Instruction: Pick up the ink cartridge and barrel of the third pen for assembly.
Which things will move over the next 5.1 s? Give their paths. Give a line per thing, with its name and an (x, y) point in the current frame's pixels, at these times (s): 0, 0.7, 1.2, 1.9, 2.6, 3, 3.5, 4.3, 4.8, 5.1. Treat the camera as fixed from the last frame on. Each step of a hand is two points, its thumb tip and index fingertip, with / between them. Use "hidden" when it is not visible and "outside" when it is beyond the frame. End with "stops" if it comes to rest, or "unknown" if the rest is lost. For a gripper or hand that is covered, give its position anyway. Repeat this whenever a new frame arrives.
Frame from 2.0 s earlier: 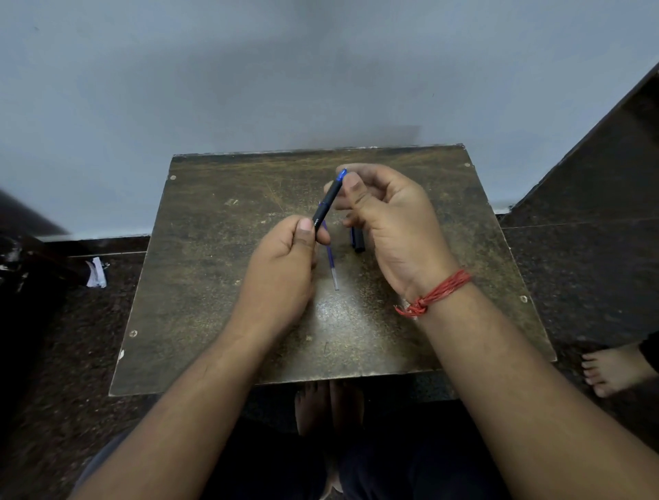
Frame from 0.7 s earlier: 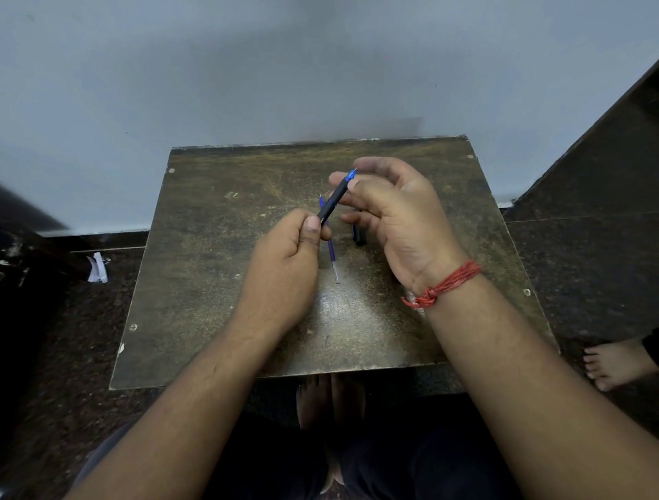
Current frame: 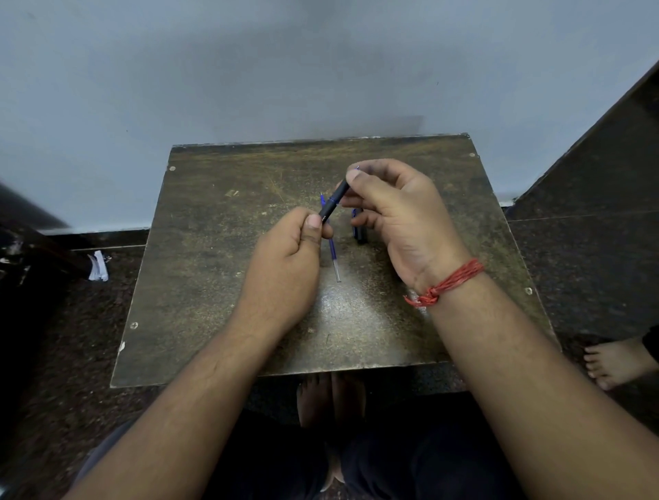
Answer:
black and blue pen grip section: (341, 190) (342, 191) (347, 185) (348, 186) (363, 172) (409, 145) (377, 204) hidden hidden (369, 220)
blue ink refill: hidden hidden hidden hidden (345, 196) (356, 185) (342, 180) (338, 188) (345, 189) (380, 175)
right hand: (349, 178)/(351, 174) (345, 175)/(350, 179) (361, 201)/(348, 172) (351, 188)/(347, 173) (366, 176)/(370, 158) (407, 150)/(421, 139) (376, 204)/(379, 197) (343, 173)/(340, 197) (343, 184)/(347, 197) (394, 162)/(392, 171)

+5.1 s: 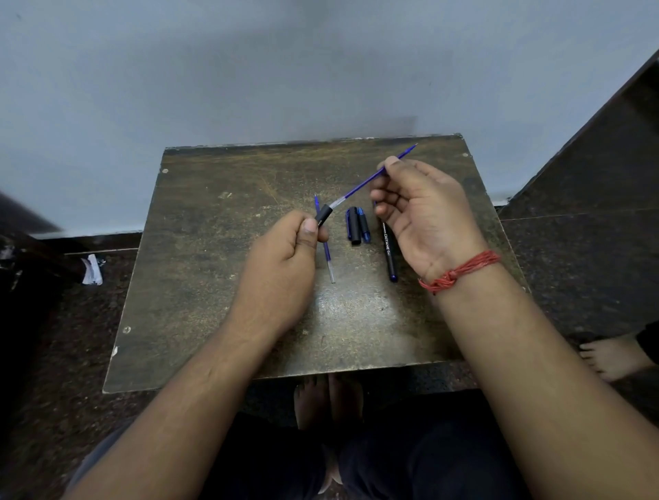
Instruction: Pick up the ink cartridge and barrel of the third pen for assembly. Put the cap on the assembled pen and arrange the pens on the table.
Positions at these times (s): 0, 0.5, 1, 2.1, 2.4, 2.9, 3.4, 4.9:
black pen barrel: (323, 214) (321, 215) (318, 214) (266, 194) (264, 192) (292, 200) (310, 210) (317, 213)
blue ink refill: (373, 176) (432, 198) (423, 222) (420, 221) (420, 221) hidden hidden hidden
blue ink refill: (325, 244) (325, 244) (325, 244) (311, 236) (302, 219) (334, 179) (370, 173) (331, 193)
left hand: (309, 218)/(326, 239) (307, 217)/(324, 240) (306, 216)/(323, 238) (252, 198)/(281, 215) (250, 197)/(280, 214) (280, 202)/(302, 223) (299, 211)/(317, 232) (306, 214)/(324, 234)
right hand: (387, 163)/(385, 172) (427, 174)/(426, 180) (419, 194)/(420, 196) (324, 237)/(326, 242) (308, 233)/(325, 235) (335, 202)/(342, 189) (348, 179)/(354, 177) (345, 167)/(340, 180)

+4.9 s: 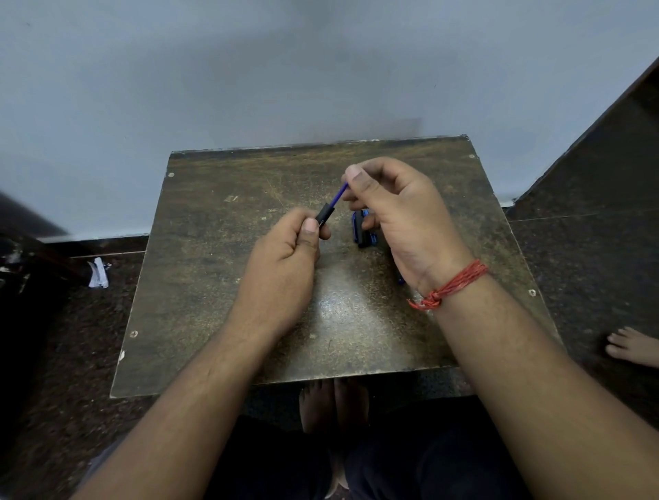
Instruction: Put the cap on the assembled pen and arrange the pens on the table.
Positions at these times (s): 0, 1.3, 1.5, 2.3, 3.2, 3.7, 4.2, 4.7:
black and blue pen grip section: (371, 229) (365, 217) (365, 205) (391, 162) (349, 192) (342, 191) stops
right hand: (352, 169)/(347, 182) (366, 213)/(376, 222) (366, 208)/(384, 222) (389, 163)/(389, 153) (349, 189)/(352, 161) (339, 193)/(344, 167) (351, 179)/(370, 153) (351, 182)/(351, 168)

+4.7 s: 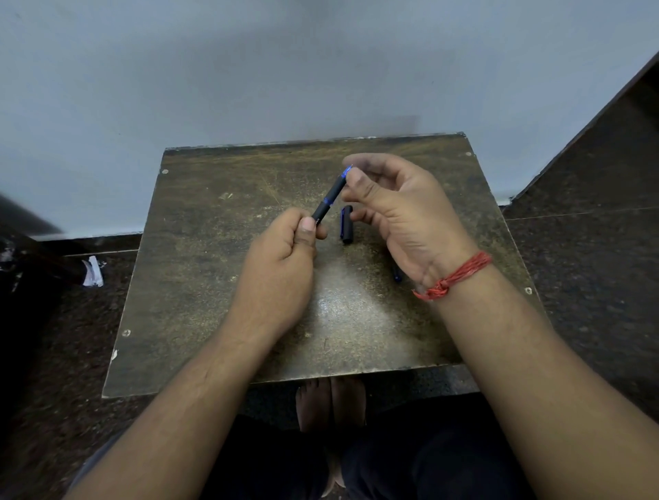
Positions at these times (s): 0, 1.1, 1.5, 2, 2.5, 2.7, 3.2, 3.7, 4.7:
black pen barrel: (320, 212) (322, 213) (327, 215) (330, 217) (325, 214) (329, 216) (327, 215) (329, 219) (288, 206)
black and blue pen grip section: (338, 185) (337, 182) (344, 188) (349, 191) (342, 187) (348, 191) (347, 189) (354, 192) (300, 178)
left hand: (307, 216)/(325, 238) (313, 217)/(333, 238) (317, 218)/(333, 241) (321, 221)/(336, 241) (315, 218)/(331, 240) (319, 219)/(333, 240) (318, 220)/(332, 239) (327, 224)/(332, 239) (283, 207)/(293, 224)
right hand: (347, 179)/(347, 165) (342, 185)/(344, 175) (336, 179)/(350, 187) (337, 183)/(346, 185) (343, 188)/(336, 176) (336, 181)/(349, 188) (341, 186)/(348, 182) (341, 180)/(361, 187) (328, 218)/(346, 206)

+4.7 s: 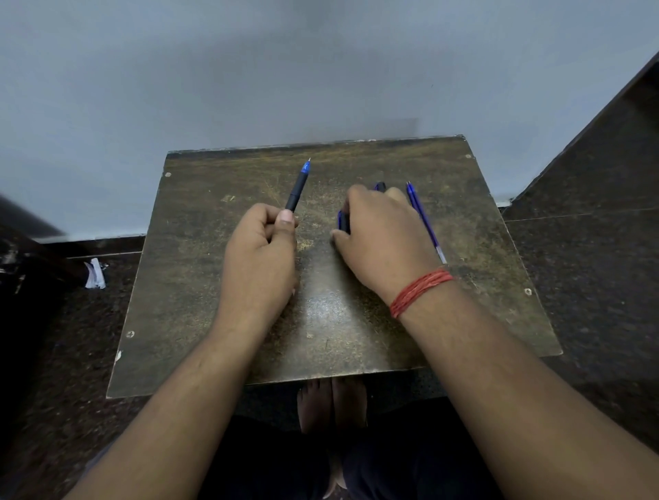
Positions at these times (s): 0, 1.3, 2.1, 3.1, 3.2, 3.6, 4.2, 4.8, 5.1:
black pen barrel: (289, 208) (329, 223) (309, 210) (317, 245) (318, 248) (321, 264) stops
blue ink refill: (427, 223) (427, 223) (427, 223) (427, 223) (427, 223) (427, 223) (427, 223) (417, 198) (401, 201)
black pen cap with blue clip: (343, 222) (359, 177) (324, 178) (354, 193) (353, 196) (311, 206) stops
capped black pen: (380, 188) hidden hidden hidden hidden (380, 200) (327, 197) (327, 237) (327, 237)
blue ink refill: hidden hidden (421, 226) (421, 226) (421, 226) (421, 226) (421, 226) (413, 199) (399, 202)
left hand: (285, 209)/(295, 227) (321, 228)/(326, 245) (303, 217)/(309, 236) (322, 229)/(289, 186) (327, 233)/(292, 185) (322, 233)/(289, 188) (287, 217)/(257, 179) (305, 225)/(280, 185) (306, 224)/(281, 185)
right hand: (329, 220)/(347, 208) (352, 180)/(361, 163) (319, 191)/(336, 167) (356, 204)/(365, 193) (355, 206)/(363, 195) (364, 195)/(385, 189) (321, 235)/(326, 207) (423, 203)/(436, 199) (410, 212)/(412, 206)

